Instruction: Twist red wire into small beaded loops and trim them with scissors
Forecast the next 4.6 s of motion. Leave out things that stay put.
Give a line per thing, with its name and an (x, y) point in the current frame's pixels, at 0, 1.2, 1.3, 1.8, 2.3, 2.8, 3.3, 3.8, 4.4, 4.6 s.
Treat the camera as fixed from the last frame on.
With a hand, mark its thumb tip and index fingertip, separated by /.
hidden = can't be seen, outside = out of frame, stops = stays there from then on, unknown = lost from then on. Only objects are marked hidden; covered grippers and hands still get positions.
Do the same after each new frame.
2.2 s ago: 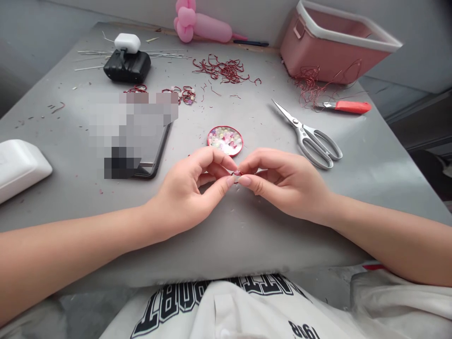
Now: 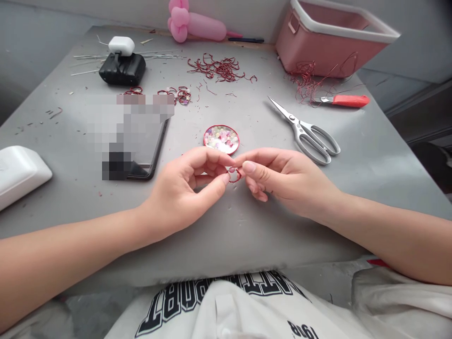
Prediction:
red wire ring with bead: (234, 175) (233, 180) (232, 180) (236, 177) (238, 180) (241, 183) (239, 179) (241, 178) (244, 184) (244, 184)
left hand: (231, 179)/(234, 170) (231, 181)/(225, 180) (229, 183)/(221, 181) (231, 181)/(235, 173) (238, 188)/(238, 176) (234, 186)/(243, 179) (233, 178)/(241, 175) (240, 194)/(240, 187) (242, 192)/(245, 196) (241, 191)/(244, 193)
right hand: (236, 168)/(234, 177) (237, 177)/(237, 187) (238, 178)/(239, 190) (237, 176)/(237, 186) (250, 182)/(241, 190) (252, 179)/(248, 190) (240, 182)/(247, 188) (246, 182)/(253, 192) (248, 181)/(253, 191) (248, 179)/(253, 190)

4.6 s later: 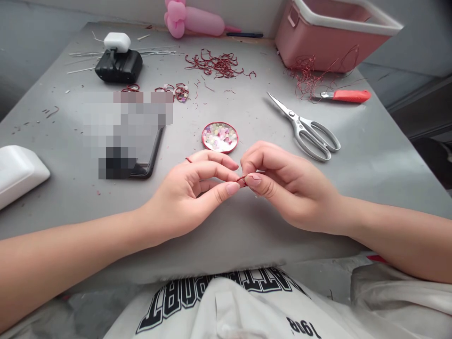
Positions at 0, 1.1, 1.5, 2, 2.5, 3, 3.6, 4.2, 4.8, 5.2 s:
red wire ring with bead: (242, 181) (244, 198) (244, 202) (241, 190) (240, 191) (238, 186) (240, 184) (241, 187) (232, 174) (239, 185)
left hand: (239, 188)/(242, 190) (244, 196)/(239, 207) (231, 201)/(236, 215) (228, 192)/(234, 203) (229, 194)/(241, 202) (226, 184)/(235, 196) (223, 181)/(227, 193) (230, 186)/(232, 194) (226, 177)/(223, 185) (231, 192)/(233, 198)
right hand: (246, 176)/(251, 187) (263, 185)/(253, 206) (249, 193)/(252, 208) (238, 178)/(242, 183) (255, 196)/(242, 203) (248, 187)/(235, 201) (234, 197)/(241, 194) (239, 191)/(243, 194) (247, 173)/(247, 178) (246, 184)/(246, 195)

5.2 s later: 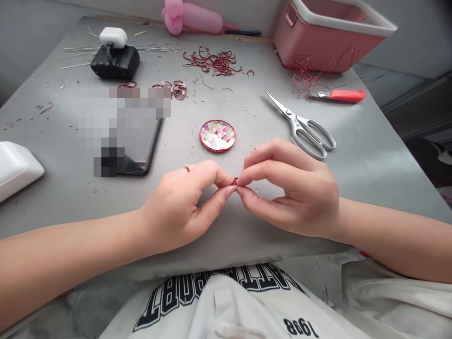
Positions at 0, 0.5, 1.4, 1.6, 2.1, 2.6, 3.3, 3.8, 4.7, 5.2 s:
red wire ring with bead: (236, 182) (236, 187) (243, 194) (245, 198) (242, 193) (241, 200) (241, 190) (238, 196) (235, 195) (240, 203)
left hand: (228, 189)/(231, 194) (224, 189)/(226, 197) (237, 196)/(234, 205) (239, 197)/(235, 209) (230, 193)/(233, 203) (215, 194)/(240, 208) (230, 195)/(236, 204) (225, 194)/(229, 206) (226, 198)/(226, 209) (225, 198)/(226, 207)
right hand: (243, 181)/(243, 192) (237, 195)/(245, 198) (255, 188)/(245, 207) (256, 193)/(251, 215) (239, 182)/(247, 194) (235, 196)/(250, 203) (249, 186)/(243, 197) (236, 192)/(242, 206) (244, 196)/(245, 208) (234, 197)/(245, 207)

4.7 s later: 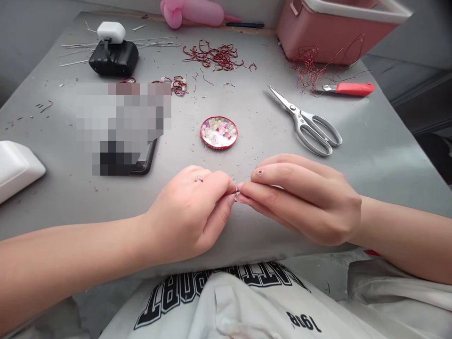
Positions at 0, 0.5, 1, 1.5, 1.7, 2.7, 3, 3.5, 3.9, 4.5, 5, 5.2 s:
red wire ring with bead: (237, 193) (242, 202) (240, 195) (246, 195) (245, 196) (224, 162) (222, 155) (221, 159) (229, 166) (233, 174) (233, 182) (232, 176)
silver scissors: (299, 115) (299, 115) (299, 115) (299, 115) (299, 115) (300, 114) (319, 94) (269, 159) (266, 168) (271, 174) (271, 180) (268, 178)
left hand: (228, 197)/(228, 207) (227, 197)/(228, 206) (226, 193)/(230, 202) (243, 199)/(238, 216) (235, 197)/(236, 209) (235, 171)/(215, 172) (238, 169)/(218, 159) (234, 172)/(229, 161) (238, 187)/(239, 172) (235, 192)/(248, 181) (235, 191)/(244, 193) (238, 187)/(239, 190)
right hand: (247, 195)/(247, 206) (236, 196)/(247, 205) (236, 199)/(244, 194) (249, 183)/(262, 198) (239, 187)/(249, 200) (317, 122)/(335, 129) (298, 130)/(326, 114) (261, 185)/(285, 165) (261, 181)/(288, 170) (284, 177)/(295, 175) (290, 181)/(296, 184) (285, 181)/(288, 183)

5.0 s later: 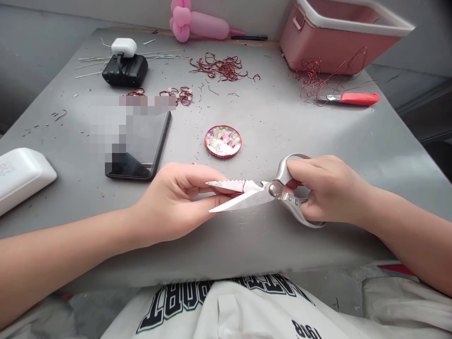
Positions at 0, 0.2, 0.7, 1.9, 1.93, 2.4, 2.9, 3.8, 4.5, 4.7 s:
red wire ring with bead: (238, 193) (237, 187) hidden (237, 184) (237, 186) (236, 192) (241, 203) (240, 189) (242, 202) (243, 206)
silver scissors: (275, 189) (273, 187) (275, 179) (275, 182) (275, 183) (278, 188) (277, 195) (278, 186) (279, 194) (279, 196)
left hand: (239, 202)/(249, 205) (243, 198)/(244, 201) (244, 189)/(243, 183) (240, 202)/(245, 192) (240, 203)/(246, 193) (237, 197)/(248, 204) (247, 203)/(242, 205) (242, 192)/(240, 196) (247, 202)/(235, 216) (249, 207)/(237, 218)
right hand: (295, 191)/(301, 194) (289, 191)/(293, 193) (284, 180)/(300, 182) (283, 181)/(306, 183) (283, 181)/(306, 184) (287, 183)/(313, 186) (283, 187)/(308, 192) (266, 192)/(301, 188) (285, 187)/(311, 189) (292, 192)/(308, 194)

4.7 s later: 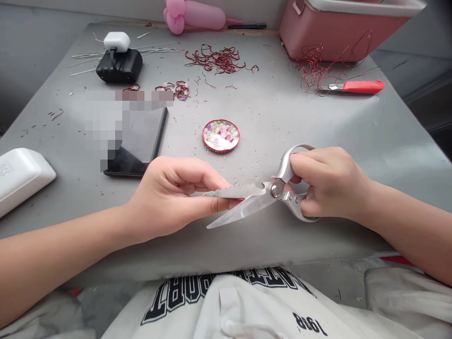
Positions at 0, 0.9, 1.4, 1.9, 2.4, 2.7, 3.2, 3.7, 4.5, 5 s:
red wire ring with bead: (238, 200) (233, 175) (228, 171) (237, 185) (239, 196) (241, 189) (239, 185) (237, 171) (243, 185) (235, 200)
silver scissors: (277, 189) (289, 152) (293, 120) (299, 113) stops
left hand: (245, 200)/(233, 212) (239, 182)/(223, 183) (237, 174)/(231, 165) (247, 198)/(226, 189) (244, 214)/(232, 201) (253, 201)/(240, 194) (250, 191)/(234, 186) (248, 174)/(235, 175) (249, 190)/(228, 175) (244, 336)/(228, 301)
right hand: (291, 185)/(307, 186) (276, 162)/(309, 165) (297, 137)/(302, 135) (264, 187)/(260, 184) (241, 193)/(244, 202) (243, 179)/(248, 194) (239, 191)/(239, 187) (237, 179)/(237, 177) (243, 192)/(231, 192) (240, 209)/(225, 206)

